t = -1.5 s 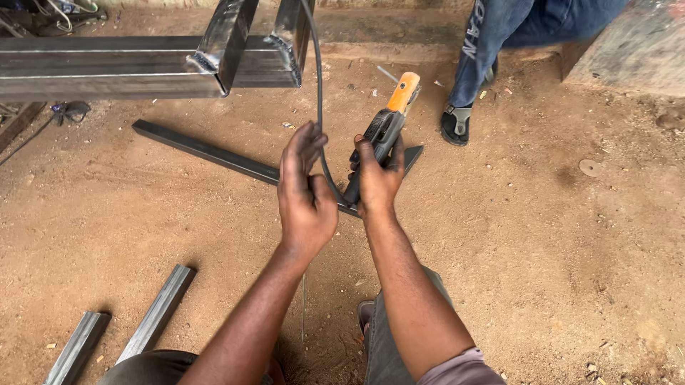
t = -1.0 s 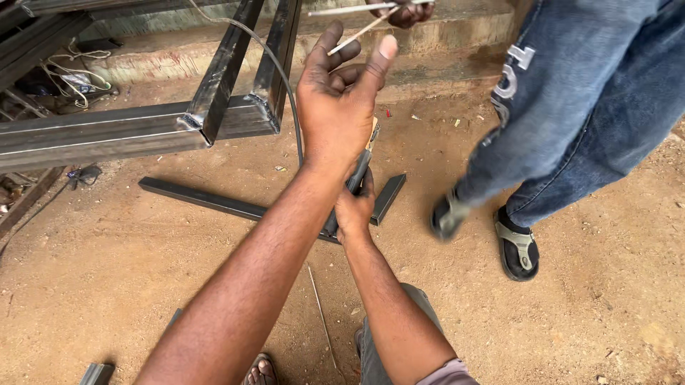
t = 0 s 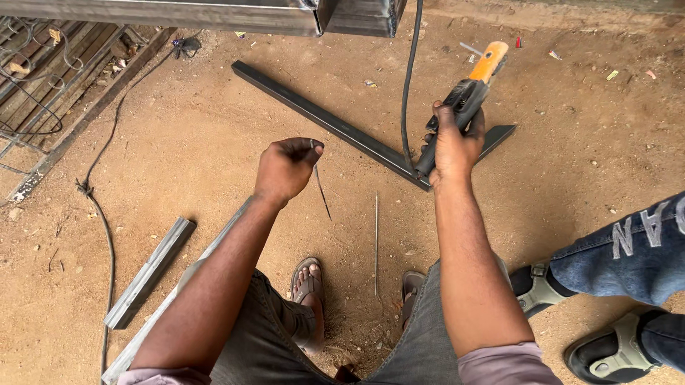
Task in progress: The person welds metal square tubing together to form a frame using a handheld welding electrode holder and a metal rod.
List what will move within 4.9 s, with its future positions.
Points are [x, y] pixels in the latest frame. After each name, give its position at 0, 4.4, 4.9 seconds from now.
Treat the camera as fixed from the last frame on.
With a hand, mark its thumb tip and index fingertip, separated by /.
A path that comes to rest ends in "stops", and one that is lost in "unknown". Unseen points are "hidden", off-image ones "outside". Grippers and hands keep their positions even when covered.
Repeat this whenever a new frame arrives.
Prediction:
orange and black electrode holder: [464, 103] [358, 90] [366, 94]
thin metal filler rod: [316, 163] hidden outside
thin dark metal rod: [323, 197] [347, 198] [347, 198]
right hand: [439, 107]/[460, 98] [336, 131]/[374, 85] [340, 134]/[380, 88]

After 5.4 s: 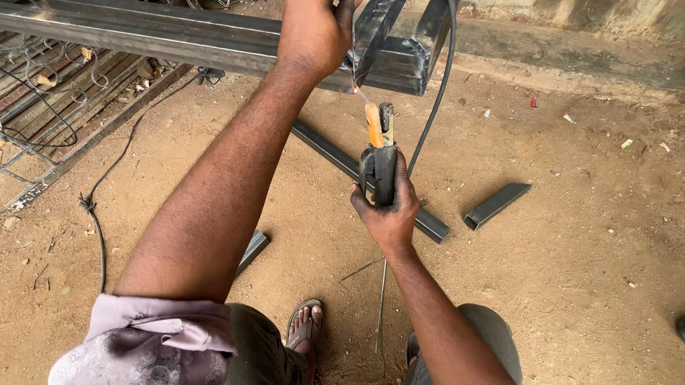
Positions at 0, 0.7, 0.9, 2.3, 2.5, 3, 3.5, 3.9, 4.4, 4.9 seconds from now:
left hand: outside outside outside/[345, 3] [351, 14]/[338, 20] [350, 14]/[337, 20] [348, 17]/[335, 25] [346, 18]/[334, 30] stops

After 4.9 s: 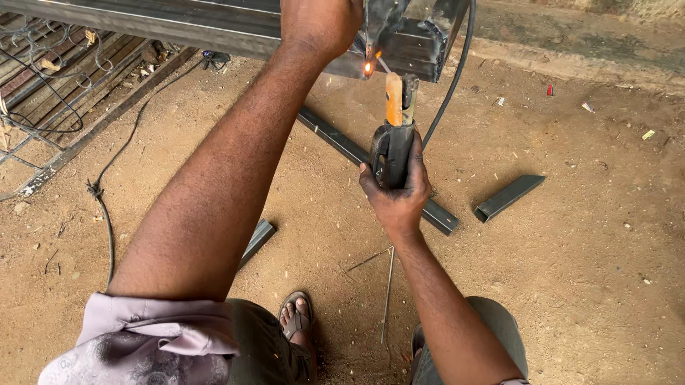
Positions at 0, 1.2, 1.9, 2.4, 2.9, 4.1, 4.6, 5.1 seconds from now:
orange and black electrode holder: [398, 130] [395, 127] [404, 122] [444, 119] [488, 120] [507, 137] [518, 135] [471, 133]
thin metal filler rod: hidden hidden hidden [355, 88] [366, 78] hidden [343, 94] hidden
right hand: [364, 168]/[414, 129] [363, 166]/[411, 127] [369, 162]/[419, 122] [401, 150]/[458, 129] [446, 134]/[503, 123] [475, 144]/[521, 138] [484, 143]/[530, 138] [433, 151]/[484, 136]

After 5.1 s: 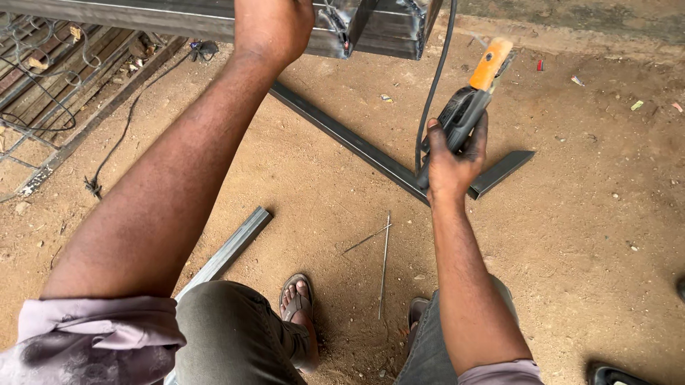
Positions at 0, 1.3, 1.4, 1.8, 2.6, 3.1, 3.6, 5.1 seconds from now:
orange and black electrode holder: [470, 107] [405, 101] [403, 100] [391, 100] [394, 101] [391, 104] [395, 101] [392, 95]
right hand: [431, 127]/[483, 109] [374, 143]/[419, 102] [373, 143]/[418, 101] [365, 144]/[406, 98] [366, 144]/[409, 100] [364, 146]/[404, 102] [368, 142]/[411, 99] [377, 134]/[405, 98]

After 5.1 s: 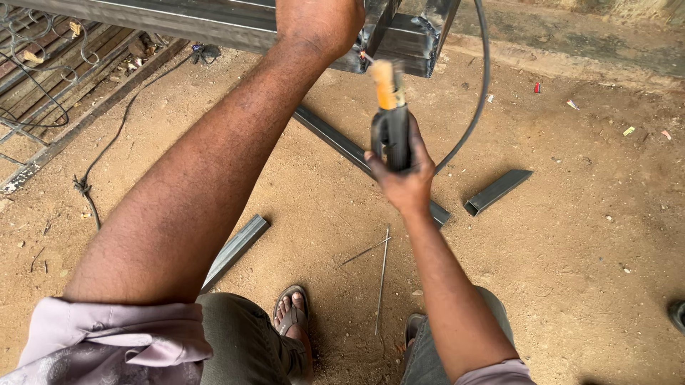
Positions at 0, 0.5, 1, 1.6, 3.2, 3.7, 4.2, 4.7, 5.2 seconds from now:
orange and black electrode holder: [392, 114] [398, 130] [399, 132] [405, 116] [402, 110] [395, 112] [401, 109] [399, 109] [410, 104]
thin metal filler rod: hidden hidden [362, 24] hidden hidden hidden hidden [307, 97] [298, 101]
left hand: [349, 1]/[340, 9] [343, 0]/[336, 10] outside/[335, 8] [346, 0]/[335, 11] [351, 4]/[339, 15] outside/[347, 13] unknown
right hand: [375, 151]/[404, 118] [386, 151]/[402, 121] [386, 146]/[393, 125] [378, 157]/[414, 120] [372, 152]/[413, 115] [368, 154]/[404, 115] [372, 150]/[411, 112] [372, 153]/[410, 113] [379, 147]/[421, 107]

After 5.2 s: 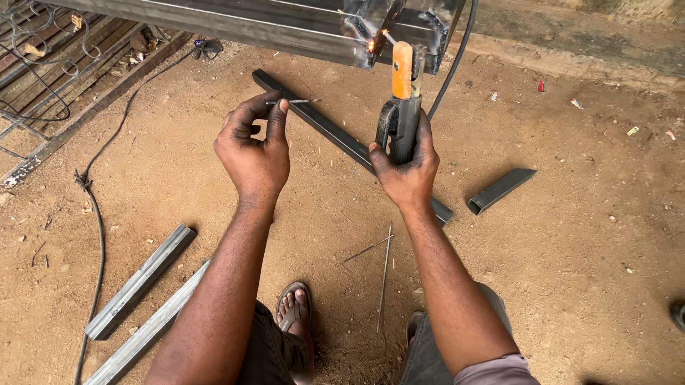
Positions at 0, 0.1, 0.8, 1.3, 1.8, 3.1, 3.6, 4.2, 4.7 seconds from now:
orange and black electrode holder: [405, 104] [402, 104] [404, 100] [397, 102] [408, 100] [404, 102] [490, 103] [460, 146] [435, 181]
thin metal filler rod: [293, 102] [294, 101] [300, 102] [303, 103] [302, 103] [307, 117] [293, 124] [319, 217] hidden
thin dark metal rod: [367, 249] [367, 249] [367, 249] [367, 249] [367, 249] [367, 249] [367, 249] [367, 249] [362, 264]
left hand: [283, 103]/[278, 101] [283, 103]/[279, 102] [288, 104]/[285, 105] [292, 106]/[288, 106] [290, 106]/[288, 105] [312, 128]/[305, 129] [299, 148]/[292, 140] [326, 237]/[328, 243] [354, 278]/[352, 277]
right hand: [375, 146]/[415, 106] [373, 147]/[412, 107] [371, 144]/[413, 105] [371, 145]/[407, 105] [375, 144]/[417, 104] [379, 146]/[414, 105] [455, 125]/[498, 98] unknown

